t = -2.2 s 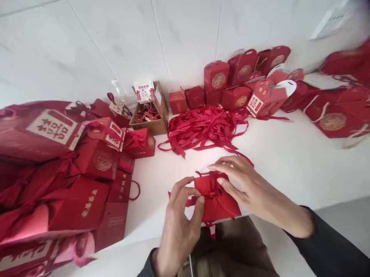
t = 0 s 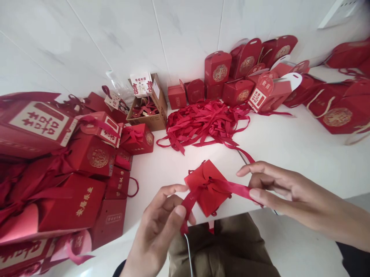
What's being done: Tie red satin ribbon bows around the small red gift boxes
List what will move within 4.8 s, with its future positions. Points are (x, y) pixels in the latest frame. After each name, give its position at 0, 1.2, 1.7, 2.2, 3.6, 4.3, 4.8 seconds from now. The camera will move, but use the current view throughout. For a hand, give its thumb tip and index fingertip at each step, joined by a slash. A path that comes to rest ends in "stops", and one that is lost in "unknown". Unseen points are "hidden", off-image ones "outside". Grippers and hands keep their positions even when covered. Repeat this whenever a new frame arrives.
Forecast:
small red gift box: (208, 187) (209, 187) (210, 189) (211, 194) (209, 196) (210, 192) (212, 194)
red satin ribbon: (207, 185) (206, 180) (199, 175) (199, 168) (198, 173) (206, 180) (205, 177)
left hand: (181, 202)/(186, 189) (189, 178)/(186, 174) (177, 176)/(177, 171) (192, 166)/(197, 174) (194, 171)/(201, 186) (197, 178)/(204, 174) (200, 171)/(205, 182)
right hand: (250, 188)/(237, 180) (220, 161)/(223, 174) (208, 167)/(205, 168) (206, 168)/(204, 168) (208, 178)/(203, 182) (221, 177)/(216, 180) (216, 175)/(209, 174)

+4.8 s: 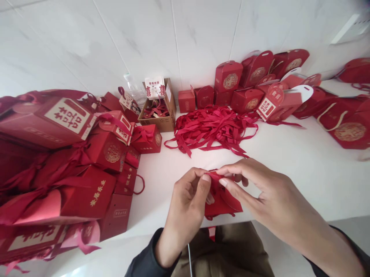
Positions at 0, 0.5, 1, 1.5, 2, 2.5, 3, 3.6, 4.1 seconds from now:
left hand: (211, 172)/(214, 184) (218, 171)/(219, 185) (217, 173)/(218, 191) (223, 176)/(222, 182) (220, 175)/(222, 188) (215, 174)/(220, 195) (208, 166)/(220, 172) (221, 179)/(215, 179) (206, 184)/(215, 171)
right hand: (226, 177)/(219, 176) (224, 180)/(213, 180) (224, 175)/(211, 158) (221, 174)/(215, 176) (219, 177)/(213, 181) (217, 173)/(211, 174) (220, 181)/(218, 184) (224, 174)/(221, 175) (218, 179)/(211, 168)

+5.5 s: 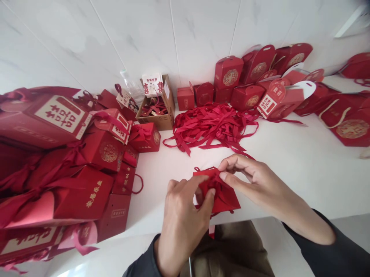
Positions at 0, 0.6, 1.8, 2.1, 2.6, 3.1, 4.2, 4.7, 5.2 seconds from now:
red satin ribbon: (214, 182) (215, 189) (218, 185) (218, 187) (218, 184) (219, 183) (213, 184) (214, 187) (214, 183)
left hand: (207, 189)/(211, 182) (209, 181)/(216, 190) (198, 192)/(203, 196) (205, 197)/(204, 189) (199, 204)/(204, 208) (212, 174)/(213, 177) (208, 190)/(206, 191) (206, 194)/(213, 195) (207, 198)/(208, 202)
right hand: (221, 172)/(220, 174) (218, 175)/(212, 177) (225, 168)/(222, 173) (222, 173)/(218, 172) (225, 163)/(224, 168) (219, 209)/(230, 208) (229, 176)/(222, 170) (217, 177)/(216, 178) (217, 171)/(219, 177)

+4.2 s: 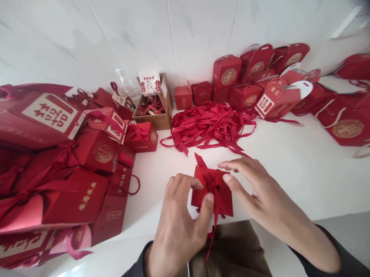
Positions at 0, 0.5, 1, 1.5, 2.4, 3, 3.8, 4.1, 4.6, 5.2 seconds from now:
red satin ribbon: (210, 185) (212, 188) (211, 184) (216, 183) (216, 186) (212, 193) (211, 190) (207, 185) (212, 188) (211, 192)
left hand: (205, 191)/(203, 192) (204, 195)/(211, 196) (205, 199)/(206, 203) (206, 208)/(207, 220) (206, 170)/(207, 167) (200, 179)/(202, 183) (185, 168)/(182, 166) (208, 208)/(213, 206) (200, 210)/(207, 215) (201, 211)/(206, 214)
right hand: (227, 177)/(220, 170) (215, 178)/(214, 179) (215, 172)/(216, 177) (219, 166)/(219, 173) (221, 189)/(229, 191) (223, 195)/(223, 198) (226, 190)/(223, 192) (214, 177)/(208, 172) (216, 167)/(219, 176) (222, 167)/(218, 163)

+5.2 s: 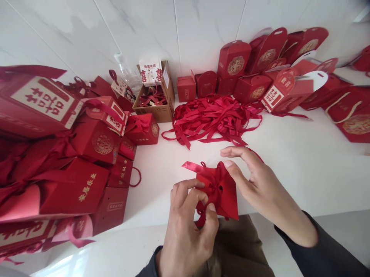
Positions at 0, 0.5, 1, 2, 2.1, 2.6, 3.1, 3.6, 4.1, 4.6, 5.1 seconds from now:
red satin ribbon: (214, 185) (216, 184) (218, 186) (219, 187) (219, 188) (222, 188) (222, 189) (222, 190) (222, 190) (221, 193) (220, 193)
left hand: (203, 204)/(208, 208) (200, 192)/(210, 192) (208, 175)/(211, 176) (196, 171)/(198, 172) (197, 171)/(198, 171) (215, 191)/(221, 186) (215, 187)/(221, 187) (212, 191)/(219, 190) (214, 194)/(219, 190) (212, 194)/(218, 193) (215, 193)/(219, 192)
right hand: (227, 160)/(222, 156) (226, 196)/(227, 198) (224, 194)/(230, 201) (241, 199)/(245, 205) (238, 196)/(243, 196) (232, 193)/(228, 194) (232, 194)/(228, 196) (231, 194)/(227, 198) (231, 196)/(227, 200) (230, 197)/(228, 203) (225, 191)/(223, 194)

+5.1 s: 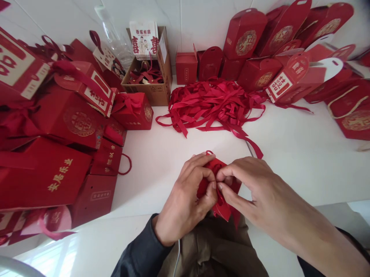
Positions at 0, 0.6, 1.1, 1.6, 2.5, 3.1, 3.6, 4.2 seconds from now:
left hand: (213, 184)/(217, 184) (209, 188)/(216, 186) (212, 192)/(218, 191) (210, 191)/(215, 190) stops
right hand: (224, 182)/(222, 186) (229, 181)/(229, 187) (229, 180)/(227, 182) (230, 176)/(224, 180) (233, 171)/(230, 174) (230, 172)/(227, 177) (230, 173)/(227, 179) (229, 171)/(225, 172)

